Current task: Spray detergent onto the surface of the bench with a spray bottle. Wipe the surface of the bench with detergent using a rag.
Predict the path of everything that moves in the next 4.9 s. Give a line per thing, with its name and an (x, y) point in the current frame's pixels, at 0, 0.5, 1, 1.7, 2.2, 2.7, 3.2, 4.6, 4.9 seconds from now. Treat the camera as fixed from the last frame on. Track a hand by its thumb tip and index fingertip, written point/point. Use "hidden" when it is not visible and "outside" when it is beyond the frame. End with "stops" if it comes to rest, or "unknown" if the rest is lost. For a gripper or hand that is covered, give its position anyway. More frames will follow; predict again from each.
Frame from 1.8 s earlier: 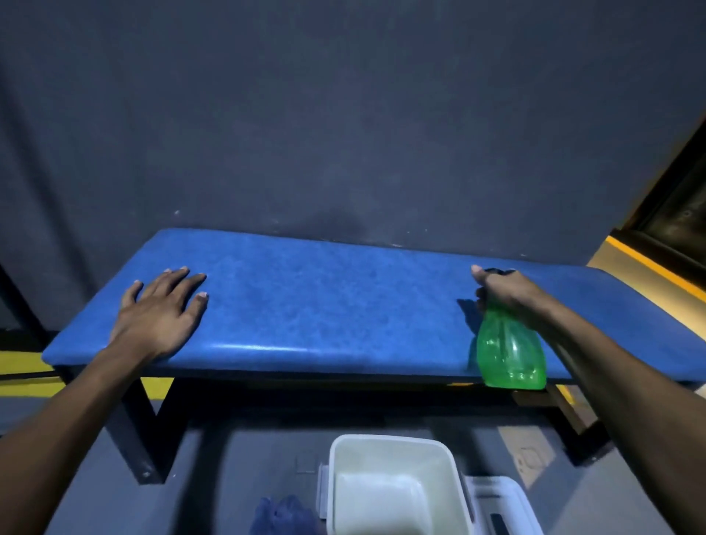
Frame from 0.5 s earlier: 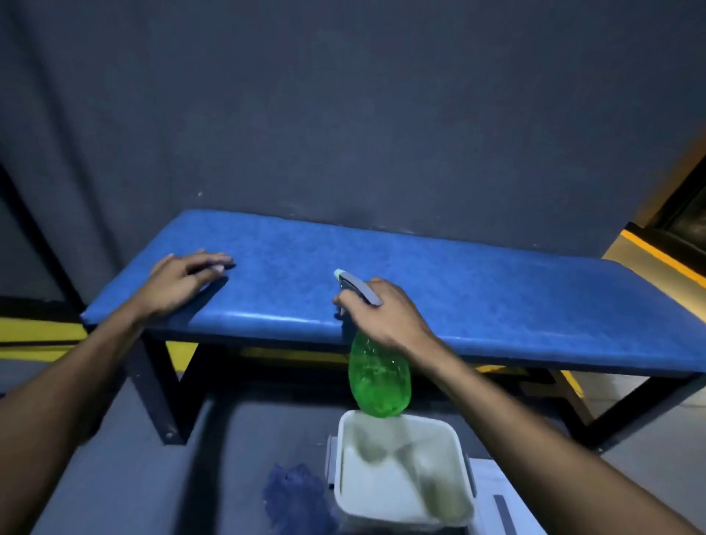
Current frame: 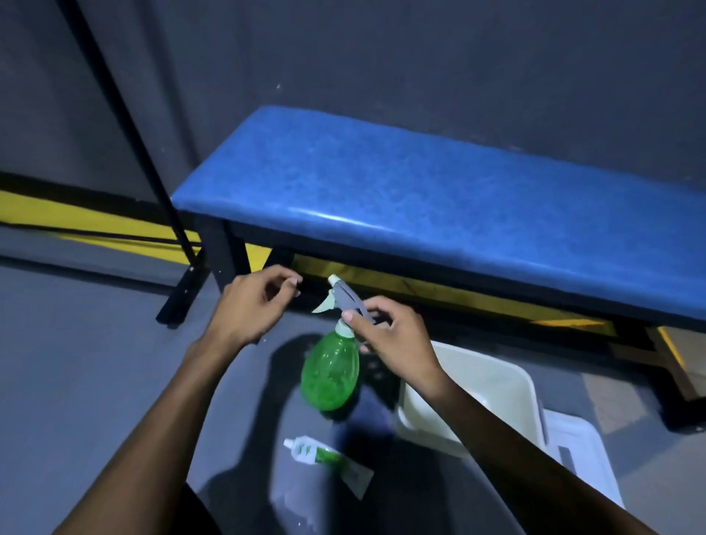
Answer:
green spray bottle: (332, 362) (306, 364) (307, 343) stops
blue rag: (370, 421) (370, 421) (342, 398) (369, 330) (497, 186) (355, 109) (409, 143) (582, 211) outside
left hand: (292, 285)/(297, 286) (254, 320)/(255, 307) (257, 310)/(258, 297) (257, 68)/(256, 81) (315, 153)/(312, 137) (284, 154)/(275, 132) (281, 152)/(275, 131) (389, 162)/(382, 156) (544, 270)/(556, 211)
right hand: (342, 320)/(349, 321) (310, 344)/(315, 338) (334, 426)/(347, 406) (396, 325)/(401, 301) (493, 189)/(490, 178) (334, 148)/(344, 136) (396, 171)/(403, 131) (589, 249)/(584, 224) (667, 230)/(680, 222)

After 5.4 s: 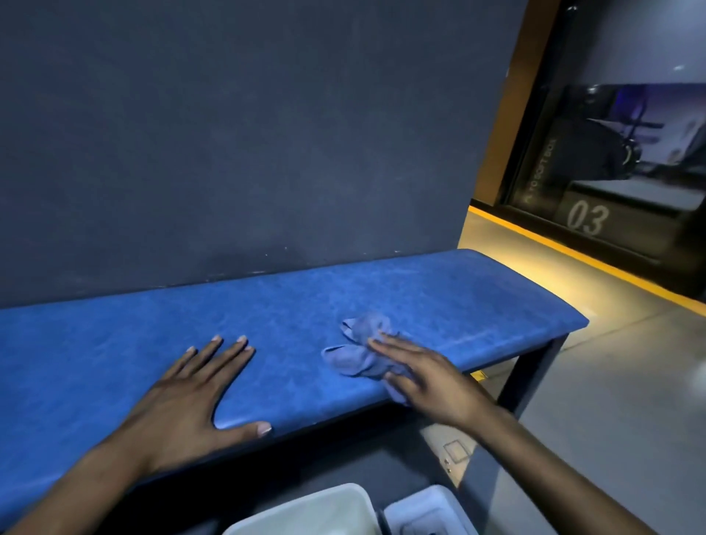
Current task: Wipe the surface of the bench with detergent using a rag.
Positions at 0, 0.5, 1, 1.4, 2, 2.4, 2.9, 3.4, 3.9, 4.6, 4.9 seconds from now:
blue rag: (362, 347) (324, 337) (309, 310) (382, 275) (130, 362) (56, 385) (38, 337) (211, 320) (180, 365) (216, 353) (84, 351)
left hand: (264, 426)/(255, 342) (252, 391)/(246, 342) (248, 389)/(241, 338) (249, 387)/(243, 339) (39, 419)/(38, 376) outside outside outside outside stops
right hand: (389, 362)/(374, 332) (349, 365)/(331, 341) (340, 332)/(324, 314) (374, 294)/(369, 278) (154, 376)/(137, 351) (107, 415)/(84, 387) (65, 350)/(56, 328) (224, 328)/(202, 313) (219, 381)/(202, 352) (248, 362)/(233, 334) (106, 364)/(100, 337)

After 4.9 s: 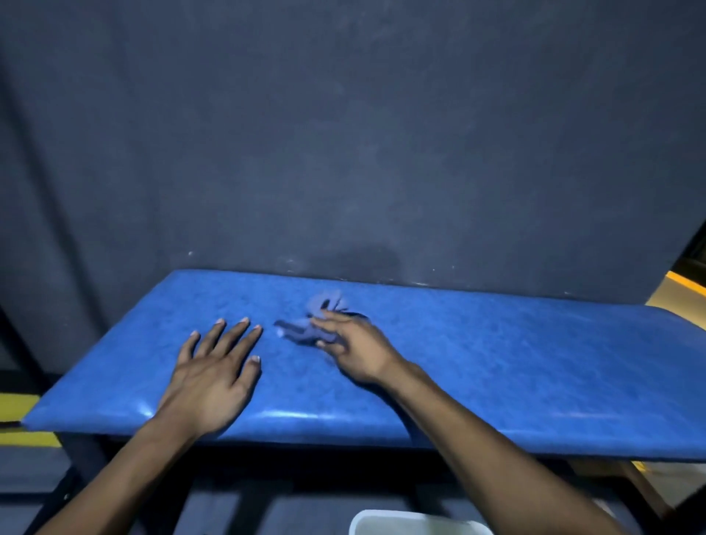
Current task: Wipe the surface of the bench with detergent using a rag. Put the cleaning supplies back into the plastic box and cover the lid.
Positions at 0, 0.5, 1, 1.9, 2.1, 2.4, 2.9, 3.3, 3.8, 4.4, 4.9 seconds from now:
blue rag: (314, 321) (353, 310) (376, 379) outside outside stops
left hand: (253, 357)/(257, 324) (252, 358)/(258, 323) (259, 363)/(271, 340) outside/(303, 500) (276, 530)/(286, 492) outside/(267, 496) (231, 517)/(241, 483) (223, 519)/(236, 484) (204, 513)/(214, 482) (217, 513)/(227, 482) (316, 508)/(325, 485)
right hand: (323, 336)/(318, 312) (357, 335)/(349, 311) (402, 405)/(385, 372) outside outside outside outside outside/(312, 525) outside outside outside

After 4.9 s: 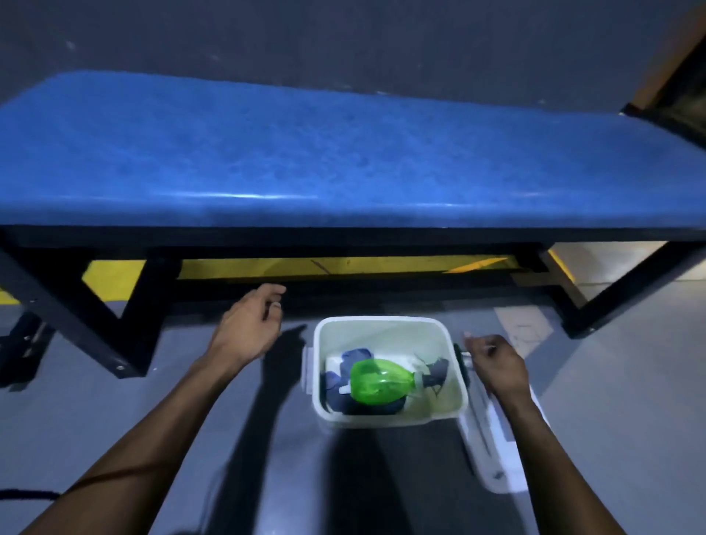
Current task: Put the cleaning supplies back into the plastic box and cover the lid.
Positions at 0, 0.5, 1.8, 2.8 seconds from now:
white plastic lid with grey handle: (499, 430) (502, 419) (381, 363) (389, 366)
left hand: (276, 305)/(285, 290) (307, 328)/(316, 314) (305, 335)/(313, 361) (318, 360)/(321, 358)
right hand: (468, 344)/(479, 358) (498, 429)/(509, 442) (400, 360)/(399, 353) (466, 363)/(455, 367)

